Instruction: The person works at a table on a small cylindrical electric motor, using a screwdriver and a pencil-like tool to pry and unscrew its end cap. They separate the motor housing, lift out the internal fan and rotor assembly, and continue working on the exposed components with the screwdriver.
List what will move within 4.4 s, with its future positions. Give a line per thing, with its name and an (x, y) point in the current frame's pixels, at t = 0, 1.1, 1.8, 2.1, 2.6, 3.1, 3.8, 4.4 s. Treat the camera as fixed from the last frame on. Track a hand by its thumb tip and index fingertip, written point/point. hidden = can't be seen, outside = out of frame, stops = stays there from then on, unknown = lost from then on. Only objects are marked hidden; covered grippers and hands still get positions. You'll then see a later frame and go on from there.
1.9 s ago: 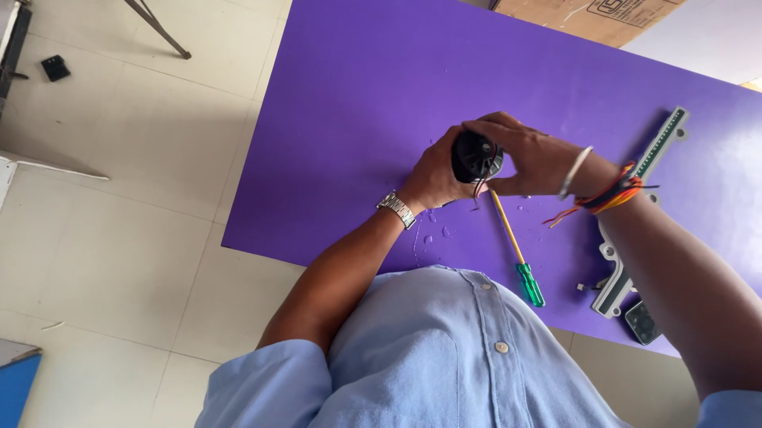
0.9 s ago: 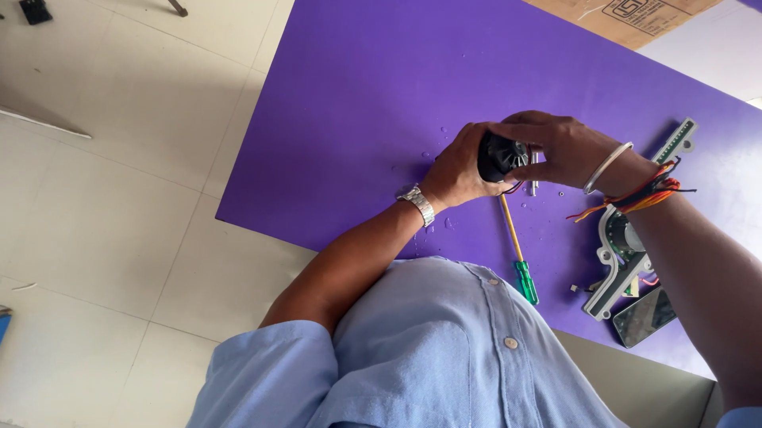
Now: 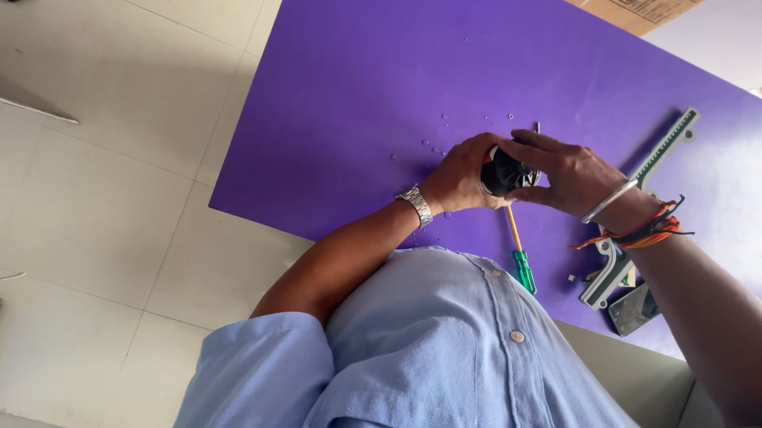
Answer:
black cylindrical electric motor with wires: (505, 171) (500, 162) (518, 160) (516, 163) (530, 196) (536, 194) (521, 195) (522, 193)
left hand: (513, 203)/(507, 146) (506, 196)/(514, 123) (520, 200)/(524, 108) (526, 211)/(518, 87) (511, 240)/(551, 102) (529, 239)/(542, 111) (535, 212)/(578, 168) (536, 202)/(585, 160)
right hand: (513, 201)/(497, 143) (532, 165)/(533, 135) (535, 174)/(543, 119) (514, 159)/(528, 122) (535, 237)/(553, 140) (522, 247)/(580, 157) (527, 258)/(580, 192) (522, 257)/(580, 184)

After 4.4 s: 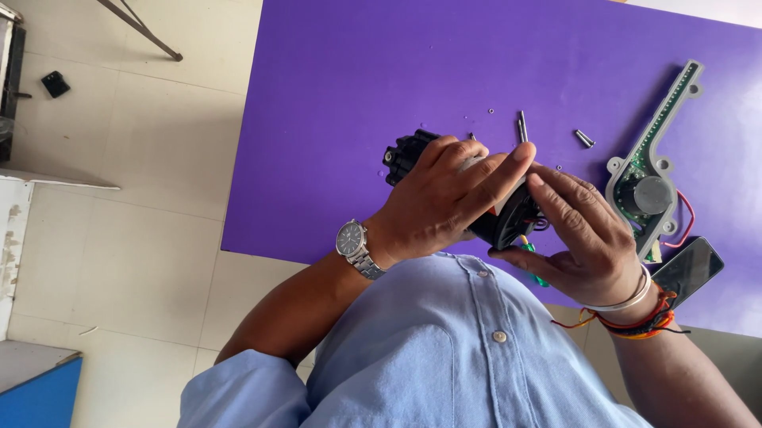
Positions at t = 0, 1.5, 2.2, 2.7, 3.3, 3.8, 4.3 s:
black cylindrical electric motor with wires: (476, 193) (491, 197) (495, 157) (497, 163) (494, 169) (501, 184) (492, 159)
left hand: (500, 197)/(520, 152) (477, 233)/(499, 85) (504, 181)/(460, 62) (505, 189)/(464, 58) (508, 202)/(469, 62) (510, 219)/(489, 73) (523, 168)/(512, 100)
right hand: (495, 256)/(528, 175) (520, 238)/(491, 151) (478, 153)/(516, 119) (518, 136)/(489, 100) (524, 135)/(491, 110) (524, 169)/(515, 85) (546, 129)/(536, 105)

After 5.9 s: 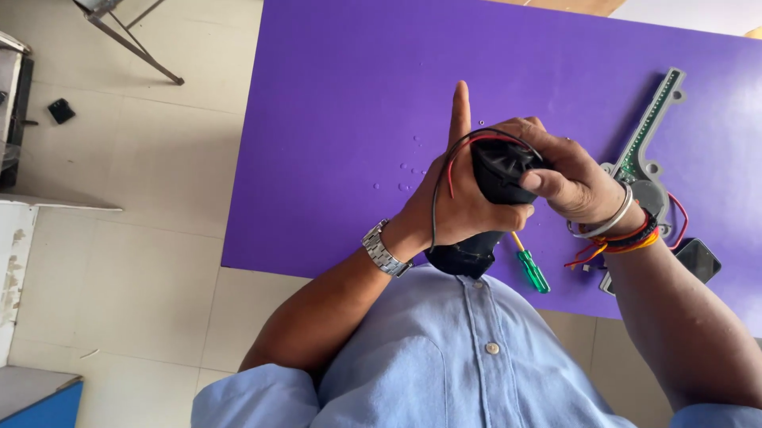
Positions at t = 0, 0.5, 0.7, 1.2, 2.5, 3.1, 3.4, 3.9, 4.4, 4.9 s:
black cylindrical electric motor with wires: (491, 190) (496, 174) (499, 180) (507, 174) (452, 167) (463, 178) (463, 177) (457, 158) (466, 153) (464, 142)
left hand: (528, 216)/(536, 139) (522, 200)/(479, 66) (524, 208)/(479, 71) (530, 208)/(471, 74) (481, 137)/(438, 109) (457, 139)/(454, 128) (457, 136)/(455, 125) (454, 108)/(459, 121) (447, 104)/(459, 102) (490, 156)/(454, 91)
right hand: (522, 183)/(485, 144) (543, 145)/(504, 100) (533, 159)/(497, 109) (514, 148)/(497, 127) (467, 200)/(491, 144) (445, 208)/(474, 150) (445, 206)/(484, 150) (441, 178)/(470, 146) (449, 187)/(483, 125) (443, 183)/(492, 120)

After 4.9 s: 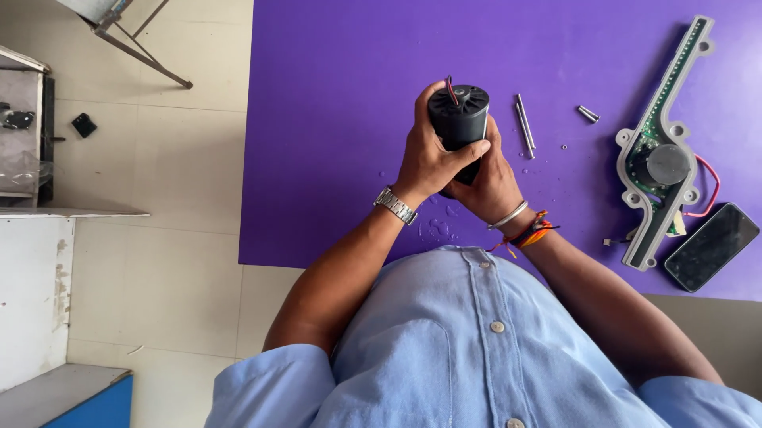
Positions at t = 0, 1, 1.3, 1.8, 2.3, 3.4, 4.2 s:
black cylindrical electric motor with wires: (458, 133) (462, 127) (463, 125) (463, 121) (472, 113) (451, 115) (461, 159)
left hand: (486, 145)/(443, 82) (479, 153)/(444, 112) (480, 152)/(445, 111) (481, 146)/(450, 100) (487, 147)/(453, 95) (477, 139)/(449, 87) (439, 110)/(461, 116)
right hand: (442, 176)/(486, 107) (461, 180)/(492, 115) (457, 186)/(485, 104) (455, 92)/(469, 24) (468, 199)/(455, 190) (439, 149)/(465, 98) (443, 192)/(464, 141)

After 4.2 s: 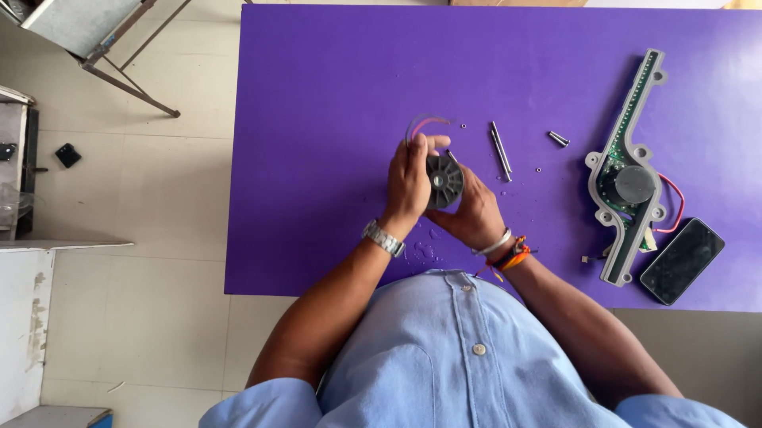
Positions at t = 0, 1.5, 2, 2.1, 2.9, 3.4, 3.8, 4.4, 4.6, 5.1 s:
black cylindrical electric motor with wires: (442, 182) (431, 192) (441, 163) (443, 157) (440, 150) (435, 157) (430, 154) stops
short silver bolt: (557, 140) (557, 140) (552, 153) (552, 154) (460, 164) (450, 139) (452, 137) (497, 128) (551, 154) (553, 168)
left hand: (419, 137)/(441, 141) (414, 167)/(439, 173) (418, 137)/(445, 138) (421, 133)/(445, 133) (418, 127)/(435, 126) (421, 140)/(436, 136) (413, 135)/(427, 129) stops
right hand: (426, 214)/(445, 164) (551, 153)/(552, 145) (555, 159)/(560, 150) (556, 162)/(560, 152) (474, 171)/(469, 162) (453, 150)/(451, 142) (459, 147)/(455, 141) (514, 125)/(519, 120) (562, 151)/(565, 150) (545, 165)/(554, 159)

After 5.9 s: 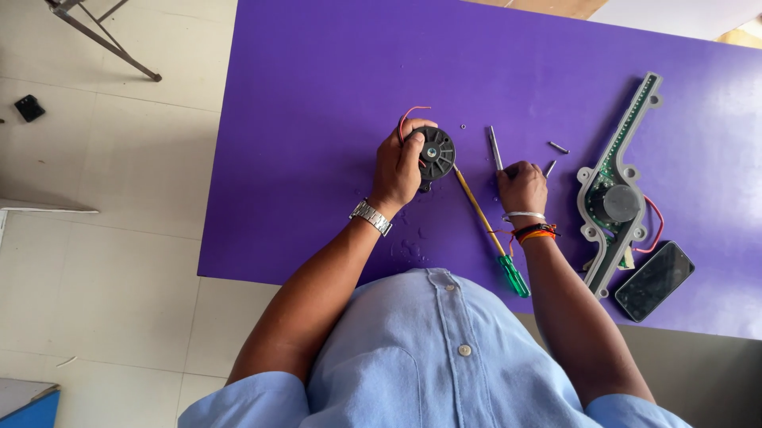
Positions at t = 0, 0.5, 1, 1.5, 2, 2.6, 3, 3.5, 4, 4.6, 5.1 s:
long silver bolt: (497, 149) (510, 142) (474, 123) (463, 128) (456, 131) (450, 132) (450, 132) (446, 137) (447, 138) (449, 141) hidden
right hand: (501, 172)/(508, 173) (530, 149)/(539, 146) (514, 105)/(525, 92) (495, 109)/(503, 96) (476, 114)/(483, 104) (560, 138)/(568, 80) (483, 141)/(465, 112) (473, 156)/(449, 132) (470, 161)/(452, 136) (463, 164)/(451, 140) (448, 142)/(461, 135)

